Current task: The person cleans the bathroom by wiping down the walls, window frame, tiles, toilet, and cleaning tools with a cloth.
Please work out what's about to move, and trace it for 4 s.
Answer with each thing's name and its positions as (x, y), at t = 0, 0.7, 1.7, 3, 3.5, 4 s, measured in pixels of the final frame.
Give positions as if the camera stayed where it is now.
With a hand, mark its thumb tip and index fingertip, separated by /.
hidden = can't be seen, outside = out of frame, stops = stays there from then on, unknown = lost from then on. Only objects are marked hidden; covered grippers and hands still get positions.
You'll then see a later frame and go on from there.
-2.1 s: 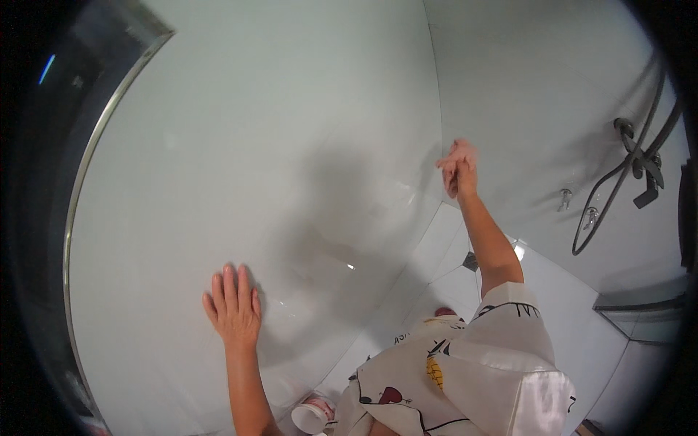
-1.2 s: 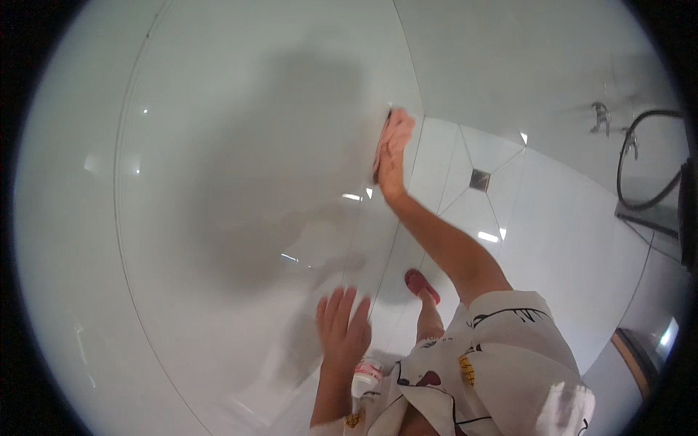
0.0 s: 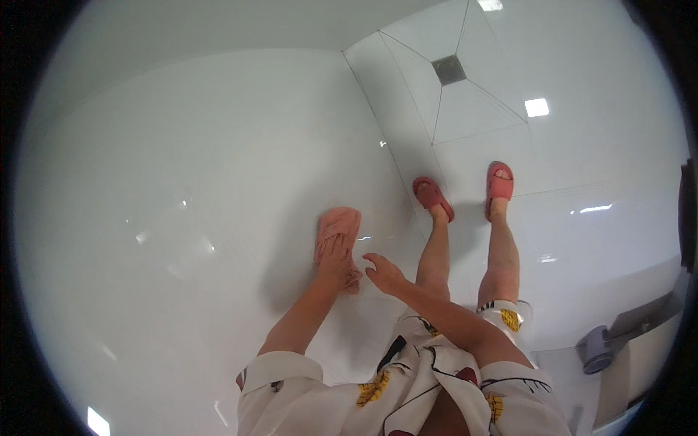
pink cleaning cloth: (338, 234) (302, 52) (380, 151) (312, 276) (206, 350) outside
left hand: (356, 267)/(350, 237) (315, 66)/(308, 53) (393, 161)/(390, 149) (335, 295)/(330, 283) (241, 358)/(224, 357) outside
right hand: (367, 266)/(364, 252) (361, 199)/(356, 193) (398, 190)/(395, 186) (471, 267)/(468, 262) (359, 414)/(352, 401) unknown

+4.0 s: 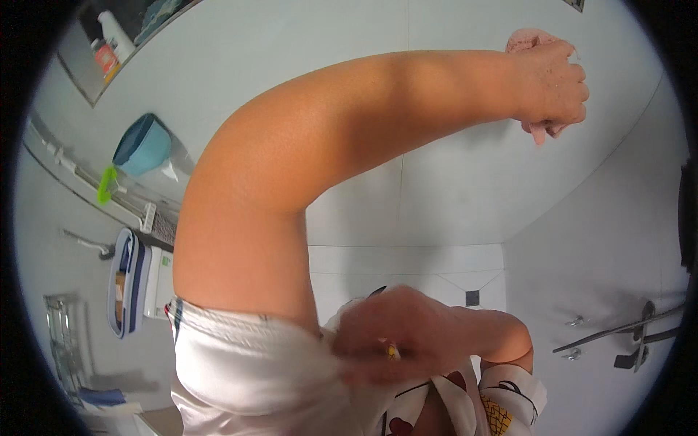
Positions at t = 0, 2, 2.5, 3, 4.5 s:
pink cleaning cloth: (532, 46) (467, 64) (476, 88) (483, 110) (302, 105)
left hand: (539, 119)/(543, 120) (510, 124)/(502, 107) unknown
right hand: (347, 371)/(344, 355) (431, 401)/(386, 364) outside outside (301, 118)/(295, 105)

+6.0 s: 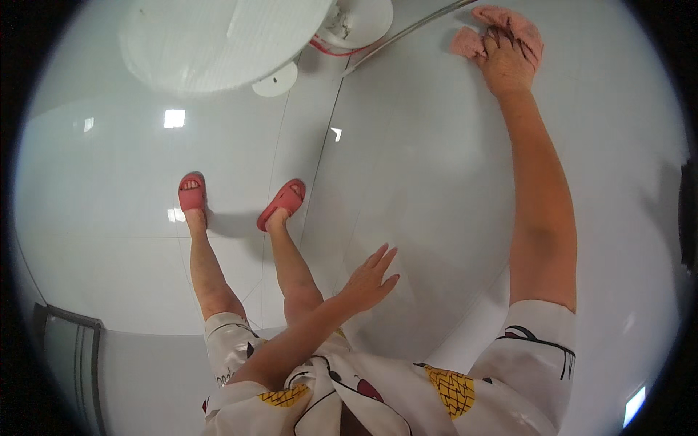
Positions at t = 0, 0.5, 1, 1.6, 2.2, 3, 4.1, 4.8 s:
pink cleaning cloth: (502, 33) (344, 210) (377, 99) (328, 144) (328, 287) (488, 160) (463, 109) (362, 179)
green long-handled window brush: (420, 24) (420, 24) (420, 24) (420, 24) (420, 24) (420, 24) (420, 24) outside
left hand: (396, 272)/(392, 244) (355, 263)/(354, 253) (323, 258)/(324, 254) (293, 264)/(292, 257) (255, 287)/(255, 277) (204, 293)/(189, 278) unknown
right hand: (480, 46)/(485, 33) (342, 211)/(343, 194) (355, 107)/(365, 88) (327, 151)/(326, 141) (322, 284)/(321, 273) (479, 165)/(488, 147) (496, 99)/(491, 84) (383, 153)/(392, 130)

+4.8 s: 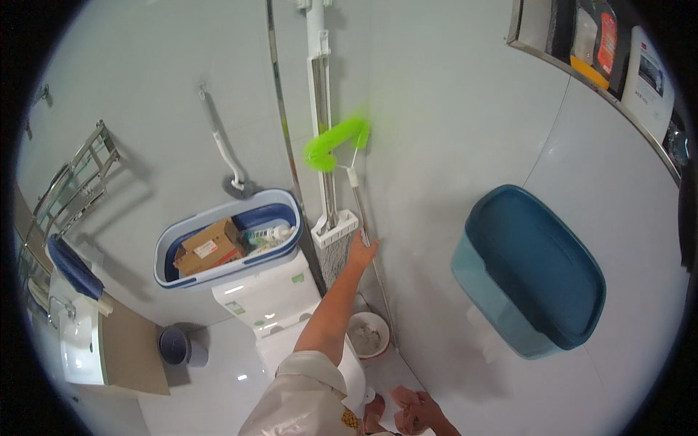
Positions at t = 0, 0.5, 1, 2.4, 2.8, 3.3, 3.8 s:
pink cleaning cloth: (408, 410) (411, 396) (373, 359) (317, 308) (362, 363) (394, 395) (330, 364)
green long-handled window brush: (368, 240) (394, 252) (261, 141) (254, 133) (255, 145) (252, 98) (252, 98)
left hand: (379, 237)/(364, 229) (402, 250)/(392, 249) (271, 78)/(266, 112) (261, 110)/(252, 101) (253, 121)/(247, 107) (262, 224)/(270, 214) (306, 344)/(324, 342)
right hand: (405, 402)/(411, 390) (410, 390)/(413, 376) (367, 357)/(389, 323) (308, 282)/(312, 274) (371, 337)/(357, 332) (420, 373)/(413, 365) (345, 372)/(352, 346)

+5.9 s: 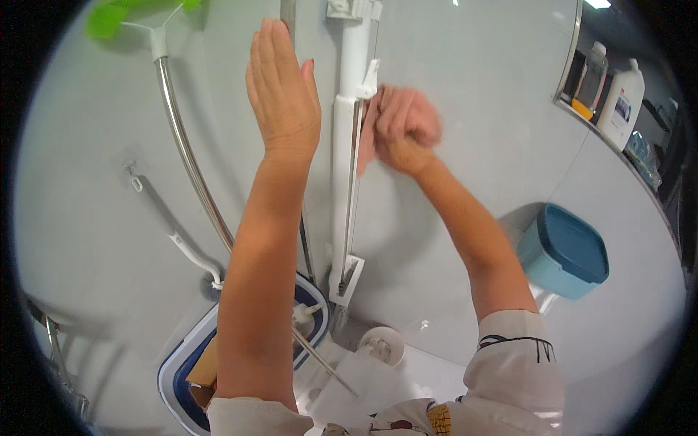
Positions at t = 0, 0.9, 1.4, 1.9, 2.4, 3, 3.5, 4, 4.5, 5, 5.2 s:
pink cleaning cloth: (400, 118) (512, 89) (479, 267) (463, 281) (383, 240) (441, 318) (425, 311) (363, 289) (382, 319) (423, 365) (411, 366)
left hand: (307, 58)/(279, 21) (323, 76)/(363, 37) (319, 68)/(357, 40) (313, 64)/(335, 36) (397, 291)/(382, 275) (463, 345)/(453, 341) (456, 348)/(446, 341) (447, 343)/(435, 335) (453, 366)/(451, 363) (445, 386)/(444, 383) (440, 394)/(438, 392)
right hand: (380, 110)/(375, 100) (495, 78)/(502, 55) (468, 260)/(475, 249) (451, 278)/(454, 268) (380, 237)/(378, 240) (435, 322)/(436, 322) (421, 311)/(423, 310) (356, 290)/(351, 288) (382, 322)/(377, 323) (409, 355)/(412, 359) (404, 356)/(408, 360)

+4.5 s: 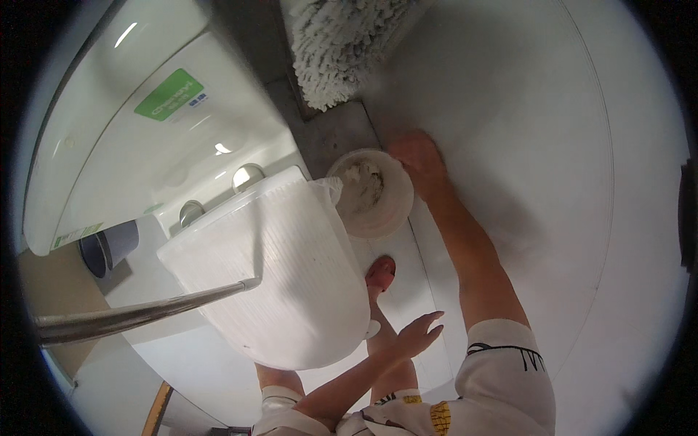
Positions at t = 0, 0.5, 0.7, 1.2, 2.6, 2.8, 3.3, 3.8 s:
pink cleaning cloth: (410, 148) (401, 266) (383, 248) (404, 358) (358, 401) (387, 397) outside hidden
small white bucket with red label: (370, 193) (370, 193) (366, 195) (420, 314) (386, 377) (376, 416) hidden hidden
left hand: (439, 322)/(438, 307) (405, 347)/(405, 335) (386, 353)/(387, 340) (336, 390)/(343, 378) (324, 411)/(327, 394) (269, 431)/(270, 414) unknown
right hand: (405, 154)/(396, 148) (396, 235)/(394, 242) (387, 226)/(387, 235) (416, 340)/(411, 345) (381, 396)/(372, 389) (414, 397)/(401, 387) unknown

